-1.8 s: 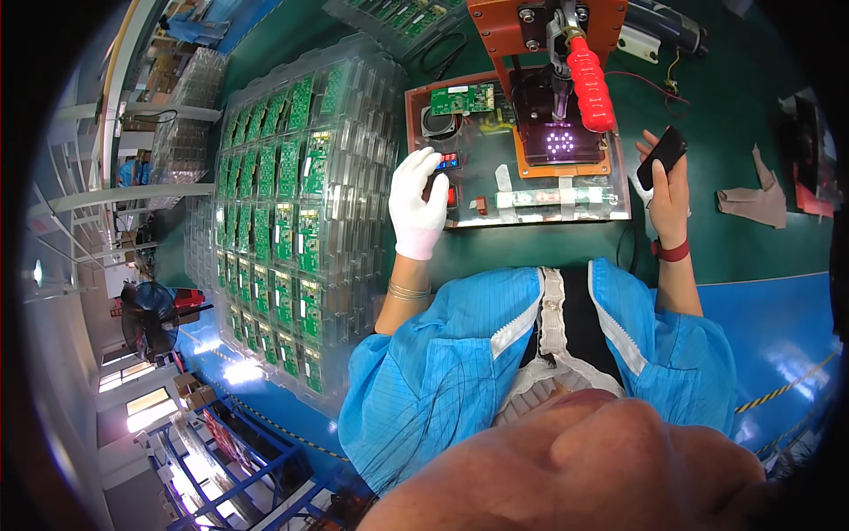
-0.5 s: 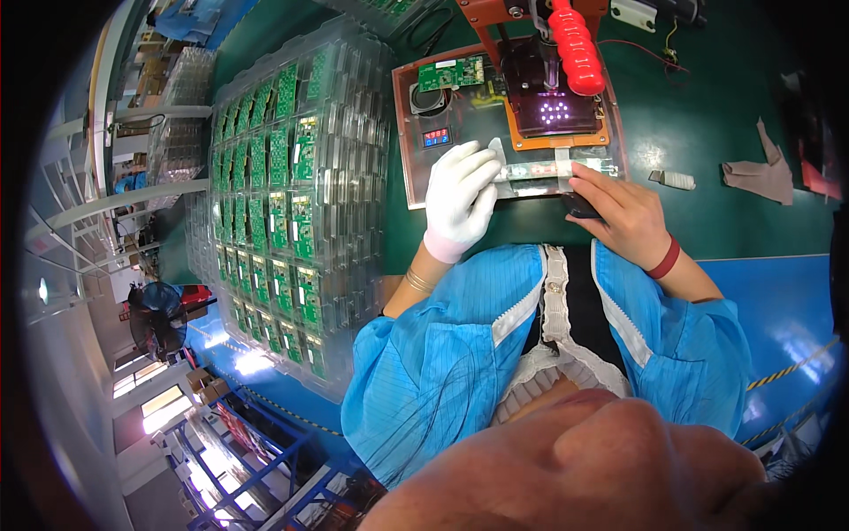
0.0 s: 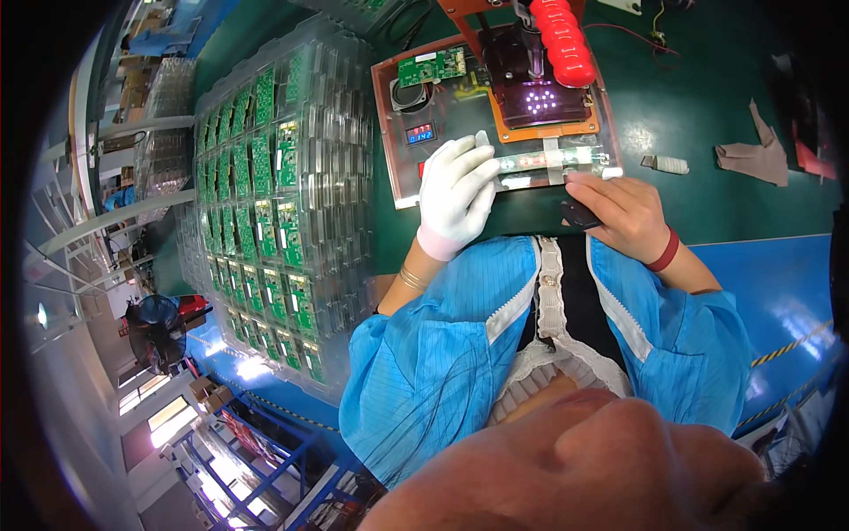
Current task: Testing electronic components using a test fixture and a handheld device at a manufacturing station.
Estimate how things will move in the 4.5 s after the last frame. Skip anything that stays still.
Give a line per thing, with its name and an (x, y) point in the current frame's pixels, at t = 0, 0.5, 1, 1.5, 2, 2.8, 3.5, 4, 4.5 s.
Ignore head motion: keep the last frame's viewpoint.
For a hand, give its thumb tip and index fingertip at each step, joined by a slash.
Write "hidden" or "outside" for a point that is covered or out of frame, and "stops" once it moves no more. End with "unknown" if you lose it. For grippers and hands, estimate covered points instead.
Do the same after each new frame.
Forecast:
black handheld device: (580, 214) (573, 196) (591, 204) (590, 188) (580, 184) stops
right hand: (578, 211)/(572, 183) (572, 200)/(568, 171) (581, 204)/(579, 177) (584, 192)/(582, 161) stops

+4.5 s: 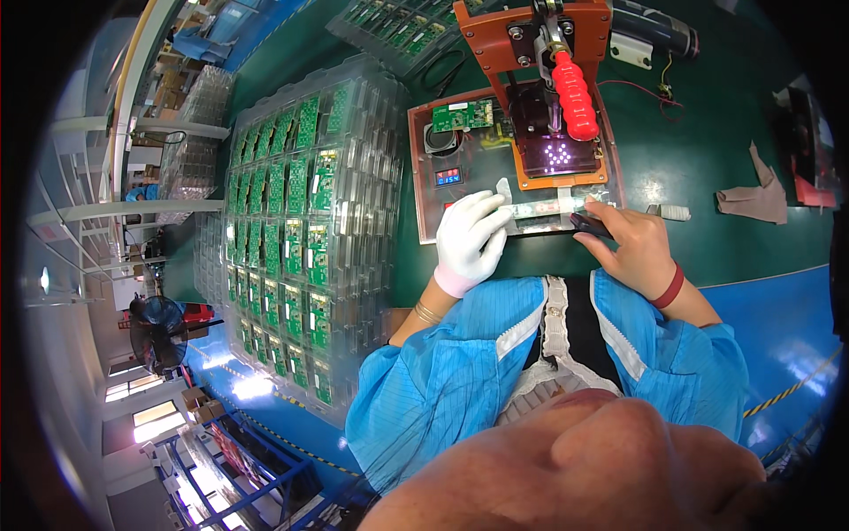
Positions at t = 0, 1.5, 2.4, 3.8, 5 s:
black handheld device: (590, 224) (669, 202) (628, 204) stops
right hand: (587, 234)/(591, 202) (639, 209)/(638, 176) (646, 169)/(605, 177) (649, 179)/(622, 207) (642, 193)/(612, 178)

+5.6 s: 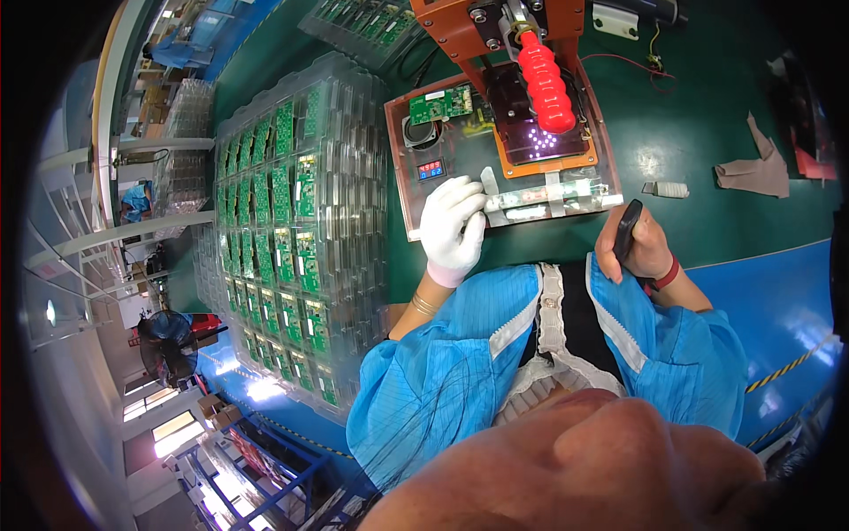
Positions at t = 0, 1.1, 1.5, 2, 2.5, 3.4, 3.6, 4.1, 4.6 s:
black handheld device: (626, 231) (622, 225) (612, 205) (618, 200) (617, 198) (668, 189) (639, 185) (633, 184) (671, 171)
left hand: (482, 214)/(486, 199) (483, 214)/(487, 198) (484, 213)/(487, 199) (485, 215)/(487, 199) (484, 214)/(490, 198) (456, 211)/(460, 195) (434, 220)/(437, 202) (424, 218)/(426, 201) (425, 204)/(407, 175)
right hand: (635, 221)/(603, 250) (630, 213)/(598, 239) (616, 192)/(585, 176) (623, 189)/(593, 166) (621, 180)/(590, 166) (646, 189)/(656, 157) (620, 196)/(625, 162) (614, 204)/(609, 176) (638, 177)/(638, 151)

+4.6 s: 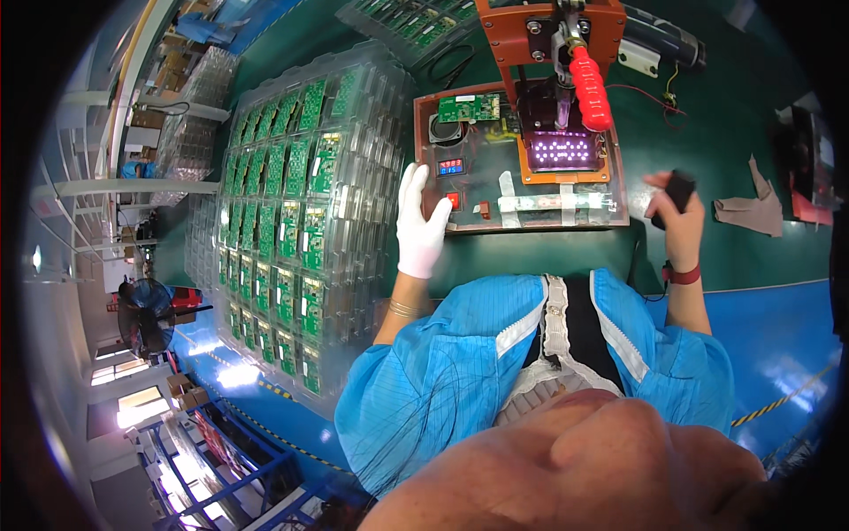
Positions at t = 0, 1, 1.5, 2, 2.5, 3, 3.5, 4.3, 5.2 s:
black handheld device: (674, 198) outside outside outside outside outside hidden hidden hidden
red toggle clamp handle: (589, 92) outside outside outside outside outside outside (628, 38) (596, 39)
green circuit board: (562, 154) (561, 161) (565, 157) (319, 85) (338, 101) stops
green circuit board: hidden hidden (292, 172) (292, 172) (292, 172) (284, 159) (507, 157) (566, 158) (562, 160)
left hand: (438, 202)/(424, 171) (557, 194)/(555, 161) (545, 184)/(558, 171) (307, 106)/(309, 83) (298, 146)/(294, 136) (295, 173)/(276, 162) (490, 179)/(503, 156) (559, 193)/(560, 162) (451, 190)/(463, 171)
right hand: (642, 200)/(645, 176) outside outside outside outside outside outside outside outside

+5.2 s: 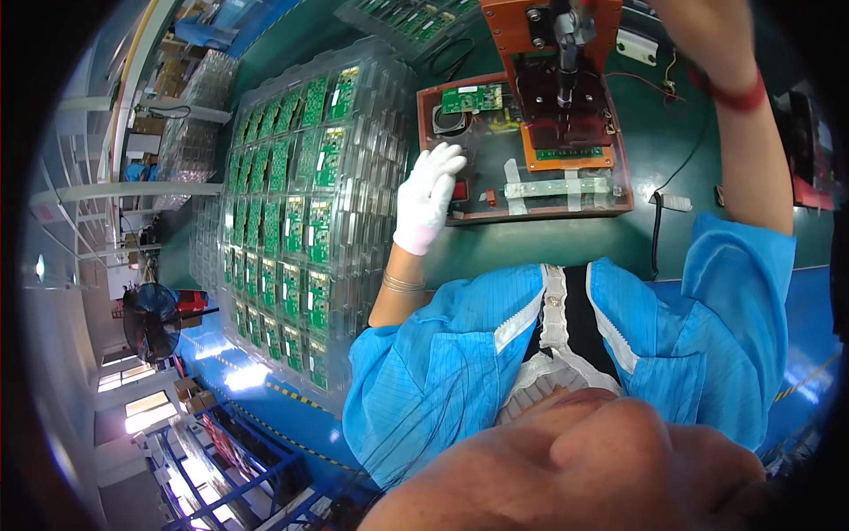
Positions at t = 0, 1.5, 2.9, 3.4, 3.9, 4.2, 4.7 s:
black handheld device: hidden (640, 188) hidden hidden (653, 152) (640, 193) (675, 158)
red toggle clamp handle: (585, 19) (580, 76) stops
left hand: (452, 181)/(463, 161) (451, 180)/(446, 151) stops
right hand: outside (622, 202)/(621, 169) unknown

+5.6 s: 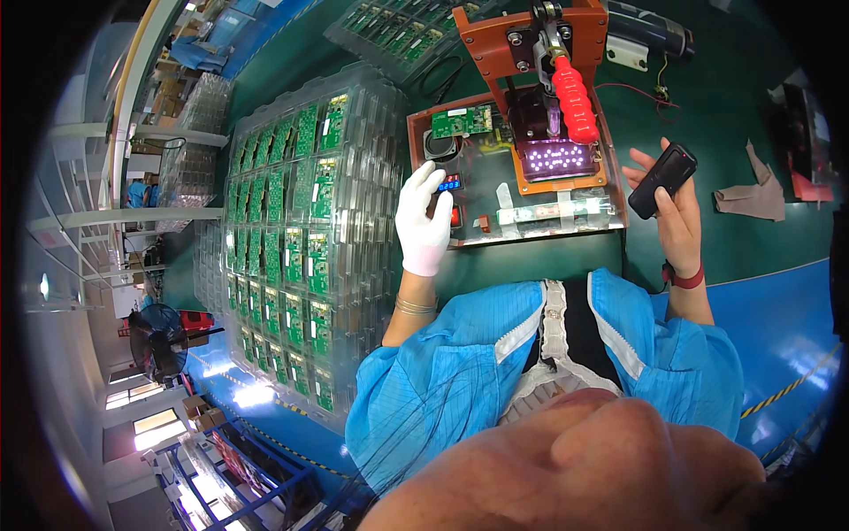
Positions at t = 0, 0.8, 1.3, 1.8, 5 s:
black handheld device: (662, 181) (656, 176) (644, 181) (628, 202) (662, 155)
right hand: (658, 189)/(658, 139) (651, 184)/(649, 137) (641, 190)/(635, 141) (629, 209)/(613, 160) (659, 152)/(664, 131)

